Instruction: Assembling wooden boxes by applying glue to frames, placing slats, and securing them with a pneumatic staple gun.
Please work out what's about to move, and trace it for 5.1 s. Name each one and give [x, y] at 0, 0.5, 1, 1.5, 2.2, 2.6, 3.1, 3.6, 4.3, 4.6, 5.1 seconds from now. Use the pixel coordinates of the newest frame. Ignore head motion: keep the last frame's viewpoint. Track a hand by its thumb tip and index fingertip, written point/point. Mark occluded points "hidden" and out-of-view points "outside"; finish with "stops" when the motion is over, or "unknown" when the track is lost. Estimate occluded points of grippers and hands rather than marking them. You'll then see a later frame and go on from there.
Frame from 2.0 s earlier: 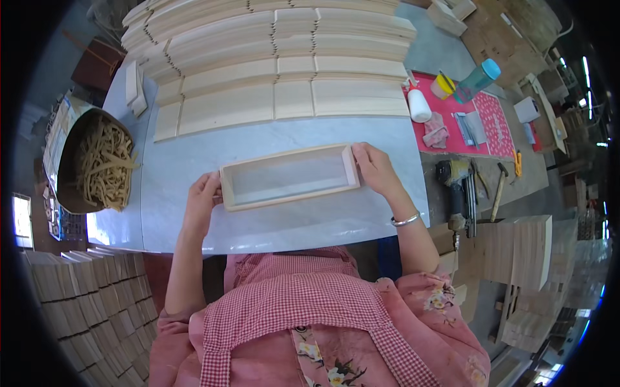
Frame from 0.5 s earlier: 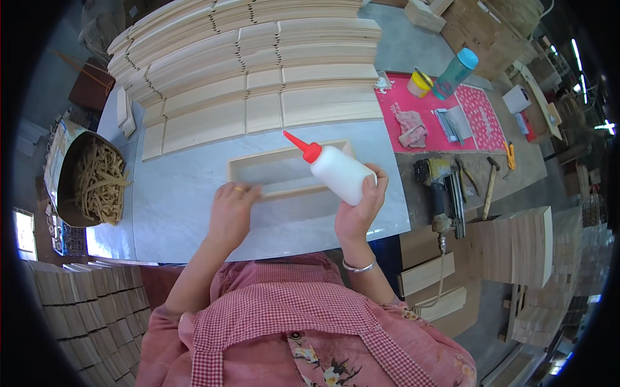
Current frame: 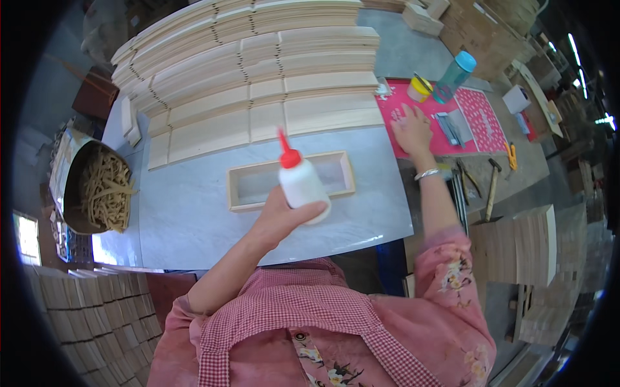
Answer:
white glue bottle with red nozzle: [301, 186] [324, 174] [307, 173] [333, 169] [272, 196] [268, 192] [262, 168] [289, 162] [363, 160] [387, 162] [395, 185]
pink rag: [402, 121] [349, 137] [415, 124] [421, 123] stops
left hand: [318, 202]/[311, 180] [327, 195]/[318, 169] [317, 194]/[306, 167] [309, 194]/[316, 172] [309, 233]/[301, 208] [309, 234]/[302, 210] [307, 235]/[301, 211] stops
right hand: [398, 124]/[406, 110] [347, 141]/[349, 121] [411, 113]/[423, 102] [343, 187]/[353, 158] [282, 196]/[290, 168] [277, 192]/[284, 166] [268, 171]/[277, 146] [293, 164]/[306, 140] [366, 160]/[383, 143] [388, 162]/[405, 147] [397, 185]/[415, 168]

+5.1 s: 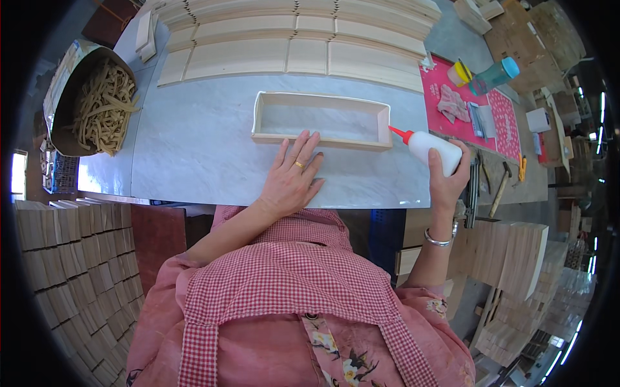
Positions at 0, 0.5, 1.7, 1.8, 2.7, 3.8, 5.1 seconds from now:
white glue bottle with red nozzle: [432, 151] [392, 158] [408, 166] [412, 167] [450, 107] [435, 88] [435, 88]
flat wooden panel: hidden hidden hidden hidden hidden [418, 254] [317, 117]
left hand: [321, 179]/[319, 156] [324, 180]/[324, 160] [321, 181]/[318, 164] [321, 181]/[318, 164] [317, 181]/[315, 165] [300, 174]/[304, 159] [258, 144]/[251, 131]
right hand: [431, 152]/[450, 141] [392, 160]/[410, 145] [408, 167]/[429, 155] [411, 169]/[432, 157] [446, 113]/[460, 121] [413, 250]/[410, 265] [373, 148]/[359, 95]

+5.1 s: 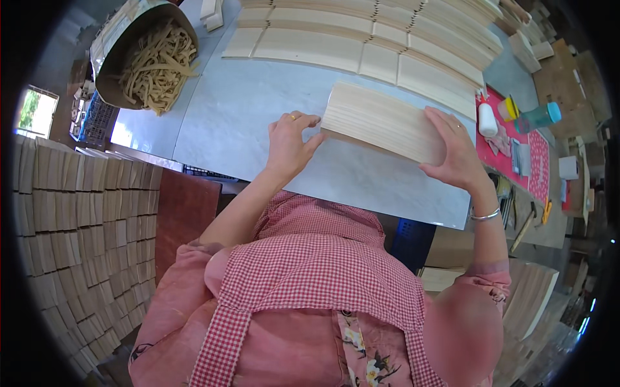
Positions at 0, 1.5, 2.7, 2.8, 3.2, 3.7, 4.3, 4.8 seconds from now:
rectangular wooden box frame: [373, 147] [382, 148] [318, 150] [318, 150] [318, 150] hidden hidden hidden
flat wooden panel: [385, 123] [390, 125] [367, 134] [367, 135] [365, 136] [365, 138] [363, 137] [379, 140]
pneumatic staple gun: [498, 189] [498, 189] [496, 193] [502, 194] [483, 193] [473, 194] [472, 191] [456, 186]
left hand: [321, 135]/[317, 121] [313, 128]/[312, 123] [410, 167]/[408, 142] [410, 167]/[407, 142] [412, 166]/[414, 139] [412, 167]/[414, 139] [406, 164]/[408, 136] [336, 155]/[345, 128]
right hand: [429, 163]/[428, 111] [443, 172]/[444, 170] [487, 208]/[498, 206] [492, 209]/[501, 209] [475, 209]/[479, 206] [463, 211]/[468, 207] [461, 210]/[465, 210] [445, 205]/[453, 198]

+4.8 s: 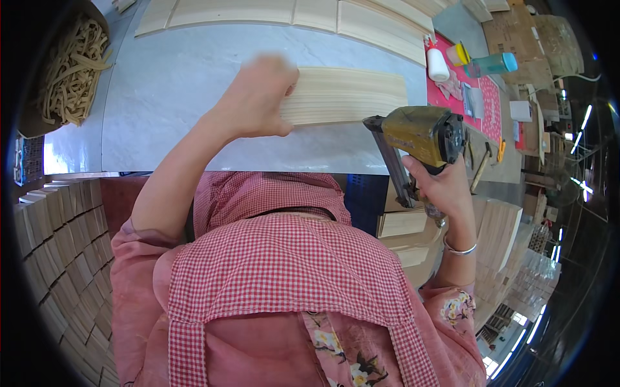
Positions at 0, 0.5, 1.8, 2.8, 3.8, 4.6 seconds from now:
rectangular wooden box frame: hidden hidden [308, 104] [272, 103] [279, 107] [280, 107]
flat wooden panel: [325, 96] [327, 96] [313, 90] [283, 77] [287, 81] [289, 81]
pneumatic staple gun: [419, 140] [414, 138] [318, 139] [380, 165] [383, 148] [391, 143]
left hand: [278, 119]/[284, 87] [285, 119]/[289, 89] [265, 133]/[263, 99] [217, 39]/[214, 33] [216, 40]/[214, 38] [231, 49]/[233, 23]
right hand: [409, 161]/[415, 152] [402, 164]/[407, 157] [338, 163]/[349, 145] [382, 185]/[389, 170] [387, 172]/[395, 153] [393, 164]/[402, 143]

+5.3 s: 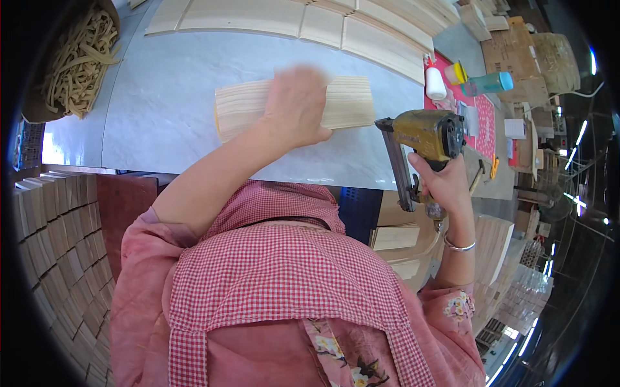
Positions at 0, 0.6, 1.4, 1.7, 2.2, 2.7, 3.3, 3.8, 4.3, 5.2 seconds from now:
rectangular wooden box frame: hidden hidden hidden hidden [245, 130] [244, 126] [238, 125] [238, 125] [246, 121] [318, 129]
flat wooden panel: [294, 104] [297, 106] [321, 105] [306, 108] [301, 106] [294, 102] [263, 96] [263, 96] [307, 106] [317, 106]
pneumatic staple gun: [423, 138] [420, 134] [401, 135] [397, 131] [329, 159] [326, 153] [302, 114] [339, 106] [464, 147] [446, 155]
left hand: [323, 117]/[313, 77] [298, 123]/[295, 71] [305, 127]/[299, 77] [281, 136]/[281, 73] [267, 151]/[247, 86] [268, 149]/[243, 84] [250, 153]/[214, 98] [243, 164]/[246, 150] [255, 167]/[261, 151] [244, 171]/[249, 155]
right hand: [414, 158]/[419, 158] [409, 156]/[415, 149] [392, 158]/[400, 147] [386, 158]/[397, 145] [320, 186]/[332, 167] [316, 182]/[328, 163] [297, 146]/[310, 120] [332, 136]/[345, 120] [451, 158]/[458, 158] [385, 110]/[378, 112]

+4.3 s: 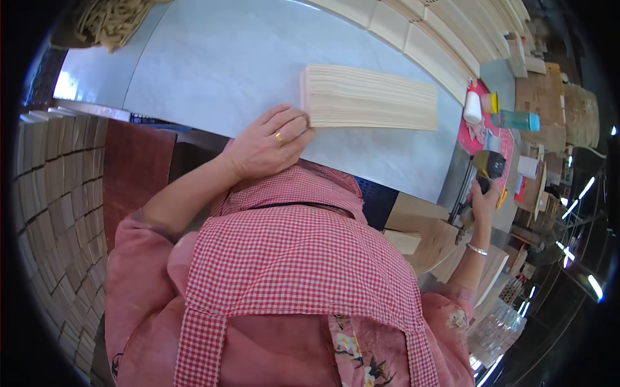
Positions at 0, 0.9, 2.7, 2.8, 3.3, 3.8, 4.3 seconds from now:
rectangular wooden box frame: [305, 95] [368, 122] [357, 84] [358, 82] [380, 68] [354, 80] [343, 77]
flat wooden panel: [373, 98] [373, 100] [358, 83] [359, 80] [382, 66] [356, 78] [343, 74]
pneumatic staple gun: [484, 172] [464, 175] stops
left hand: [297, 143]/[309, 130] [285, 146]/[295, 130] [284, 30]/[287, 25] [286, 32]/[289, 28] [258, 51]/[265, 47] [256, 69]/[254, 67] [272, 80]/[259, 82]
right hand: [471, 179]/[476, 180] [425, 120]/[418, 120] [414, 108]/[413, 108] [413, 107]/[413, 108] [425, 130]/[431, 121] [400, 133]/[404, 130] [397, 89]/[396, 82]

